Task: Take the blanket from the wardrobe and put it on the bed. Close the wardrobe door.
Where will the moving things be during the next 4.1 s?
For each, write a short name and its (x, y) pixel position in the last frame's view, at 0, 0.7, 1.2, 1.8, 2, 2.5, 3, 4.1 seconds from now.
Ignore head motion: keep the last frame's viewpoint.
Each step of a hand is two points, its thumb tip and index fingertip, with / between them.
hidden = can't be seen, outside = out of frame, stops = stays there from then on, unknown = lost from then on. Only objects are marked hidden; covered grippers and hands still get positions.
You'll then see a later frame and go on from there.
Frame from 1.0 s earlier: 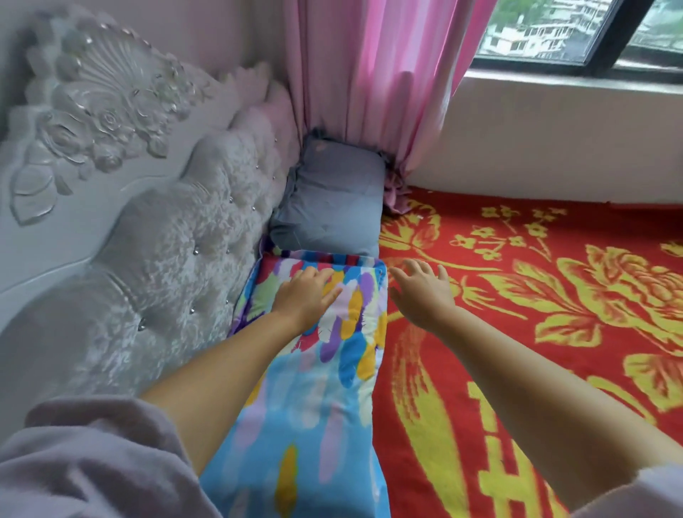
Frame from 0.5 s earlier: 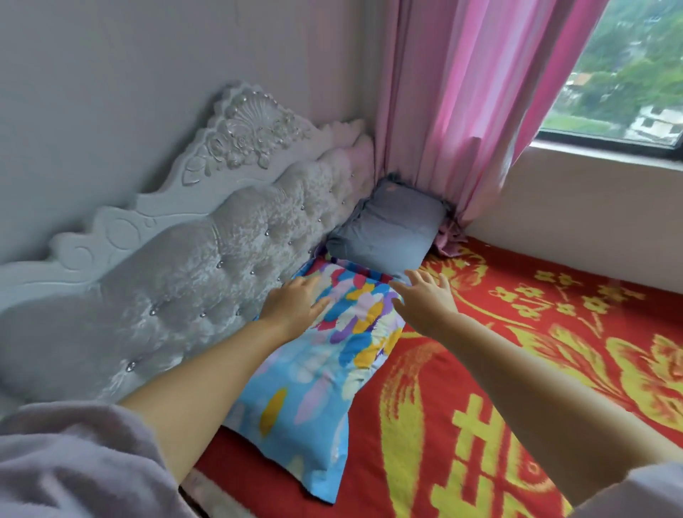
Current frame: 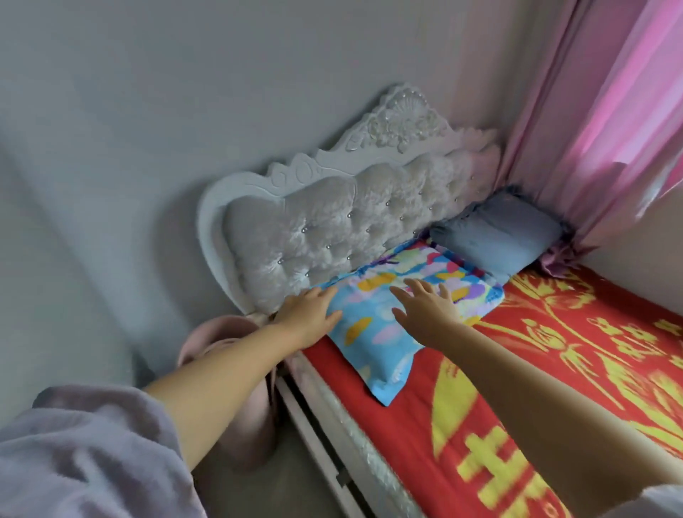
left hand: (340, 310)/(335, 286) outside unknown
right hand: (392, 306)/(392, 284) outside unknown

